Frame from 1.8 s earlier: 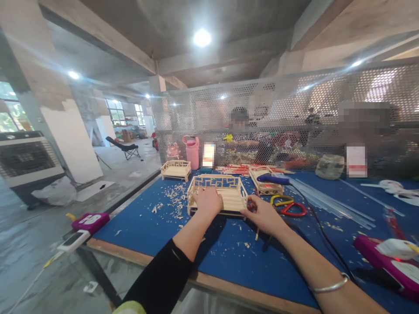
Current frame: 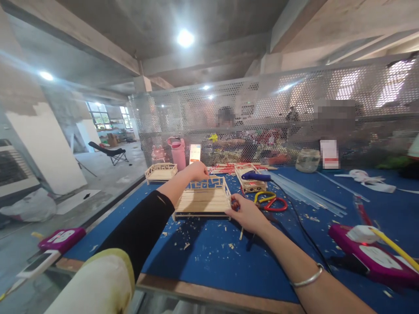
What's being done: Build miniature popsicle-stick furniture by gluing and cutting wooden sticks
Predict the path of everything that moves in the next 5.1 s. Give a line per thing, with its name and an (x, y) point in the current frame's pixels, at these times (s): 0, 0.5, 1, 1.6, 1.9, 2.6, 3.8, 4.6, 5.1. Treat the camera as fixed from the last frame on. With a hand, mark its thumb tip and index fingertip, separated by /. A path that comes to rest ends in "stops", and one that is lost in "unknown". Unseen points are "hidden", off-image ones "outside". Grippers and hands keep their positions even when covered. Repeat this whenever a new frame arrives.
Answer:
larger miniature wooden bench: (204, 200) (203, 198) (202, 197) (211, 184) (216, 188) (221, 179) (216, 178) (206, 187) (207, 193)
left hand: (207, 179)/(208, 179) (203, 184)/(205, 180) (167, 184)/(173, 179) (186, 190)/(185, 182) (185, 189)/(185, 181) (200, 185)/(201, 173) (197, 190)/(199, 174) (195, 182)/(193, 179) (198, 185)/(197, 182)
right hand: (227, 210)/(228, 204) (227, 211)/(228, 205) (228, 200)/(232, 200) (234, 193)/(242, 185) (239, 188)/(245, 187) (237, 202)/(226, 198) (237, 190)/(233, 190) (229, 201)/(230, 196) (229, 218)/(223, 206)

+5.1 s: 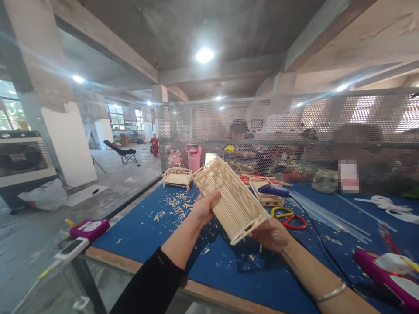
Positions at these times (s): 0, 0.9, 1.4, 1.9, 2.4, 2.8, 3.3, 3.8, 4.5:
larger miniature wooden bench: (230, 200) (221, 193) (221, 196) (224, 196) (227, 194) (227, 196) (225, 199) (227, 199) (222, 200)
left hand: (221, 191)/(220, 187) (215, 193)/(214, 191) (225, 202)/(226, 212) (200, 196)/(200, 193) (197, 190)/(200, 191) (202, 204)/(203, 194) (199, 212)/(202, 203) (201, 207)/(205, 202) (197, 200)/(192, 193)
right hand: (252, 227)/(247, 214) (240, 210)/(243, 203) (243, 205)/(241, 207) (246, 205)/(246, 210) (252, 201)/(251, 209) (254, 212)/(251, 211) (255, 216)/(248, 204) (251, 214)/(247, 207) (246, 214)/(247, 214)

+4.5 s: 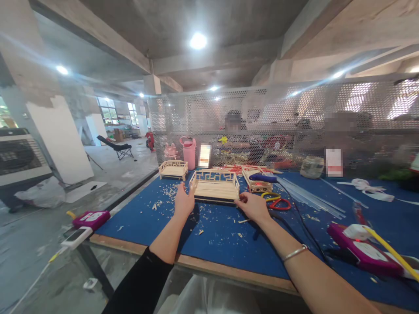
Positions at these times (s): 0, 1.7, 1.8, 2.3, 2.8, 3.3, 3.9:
smaller miniature wooden bench: (173, 170) (177, 153) (191, 152) (214, 180) (215, 183) stops
left hand: (191, 190)/(186, 184) (169, 156)/(167, 158) (174, 155)/(174, 162) (194, 175)/(194, 179) (197, 186)/(191, 171) (197, 186)/(192, 175) (212, 199)/(209, 192)
right hand: (236, 200)/(237, 200) (231, 204)/(233, 197) (231, 201)/(235, 194) (238, 199)/(237, 182) (235, 196)/(232, 188) (235, 190)/(237, 182) (242, 200)/(236, 190)

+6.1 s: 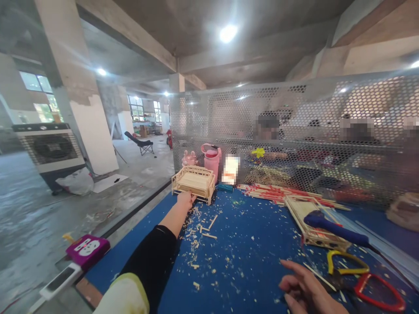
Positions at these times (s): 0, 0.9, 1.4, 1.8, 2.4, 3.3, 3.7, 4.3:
pair of wooden chopsticks: hidden hidden hidden (260, 187) (250, 185) (243, 229) (262, 217) (373, 261)
left hand: (190, 185)/(190, 184) (242, 251)/(254, 243) (239, 251)/(249, 253) (239, 254)/(252, 252) (256, 294)/(246, 248) (230, 200)/(234, 199) (276, 230)/(275, 238) (256, 227)/(250, 242)

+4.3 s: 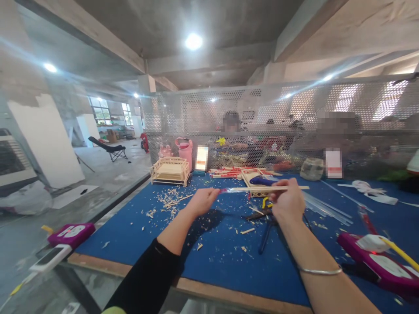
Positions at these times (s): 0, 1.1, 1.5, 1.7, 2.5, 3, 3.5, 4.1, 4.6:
pair of wooden chopsticks: (272, 188) (232, 197) (197, 179) (198, 185) (189, 181) (216, 189) (220, 184) (215, 179) (201, 179)
pair of wooden chopsticks: hidden hidden hidden hidden (210, 185) (223, 189) (239, 187) (230, 184) (215, 204)
left hand: (216, 190)/(213, 201) (216, 200)/(220, 196) (202, 186)/(202, 188) (204, 188)/(203, 190) (196, 187)/(197, 190) (219, 196)/(220, 200) (226, 197)/(222, 202) (221, 195)/(218, 199) (209, 183)/(211, 188)
right hand: (288, 177)/(277, 186) (236, 192)/(230, 193) (220, 198)/(219, 200) (220, 186)/(221, 187) (216, 183)/(213, 185) (225, 193)/(218, 186) (247, 174)/(258, 170) (219, 189)/(220, 196) (209, 203)/(215, 211)

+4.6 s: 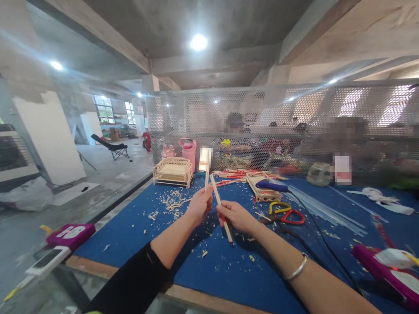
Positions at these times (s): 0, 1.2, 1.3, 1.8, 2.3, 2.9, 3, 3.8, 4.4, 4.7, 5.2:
pair of wooden chopsticks: (207, 181) (200, 179) (210, 183) (208, 178) (188, 173) (201, 176) (204, 177) (214, 179) (157, 172) (157, 171) (199, 170)
pair of wooden chopsticks: (221, 208) (214, 200) (215, 197) (210, 178) (190, 173) (203, 176) (207, 177) (219, 181) (159, 172) (159, 171) (200, 170)
pair of wooden chopsticks: hidden hidden hidden (222, 184) (220, 186) (216, 194) (217, 195) (225, 184) (182, 188) (187, 184) (213, 193)
red and clear chopstick wrapper: hidden hidden hidden (222, 184) (220, 186) (216, 194) (218, 197) (227, 207) (212, 228) (208, 281) (210, 289)
left hand: (216, 186)/(217, 191) (208, 183)/(211, 190) (216, 189)/(217, 199) (212, 188)/(212, 195) (194, 182)/(195, 189) (210, 180)/(218, 184) (212, 181)/(218, 184) (225, 187)/(229, 194) (168, 171)/(173, 173) (169, 171)/(174, 173) (212, 178)/(218, 186)
right hand: (215, 206)/(221, 215) (212, 215)/(211, 224) (212, 210)/(212, 221) (211, 209)/(212, 220) (204, 195)/(205, 191) (224, 220)/(218, 226) (228, 220)/(217, 220) (225, 209)/(225, 224) (218, 255)/(231, 271) outside (220, 216)/(221, 227)

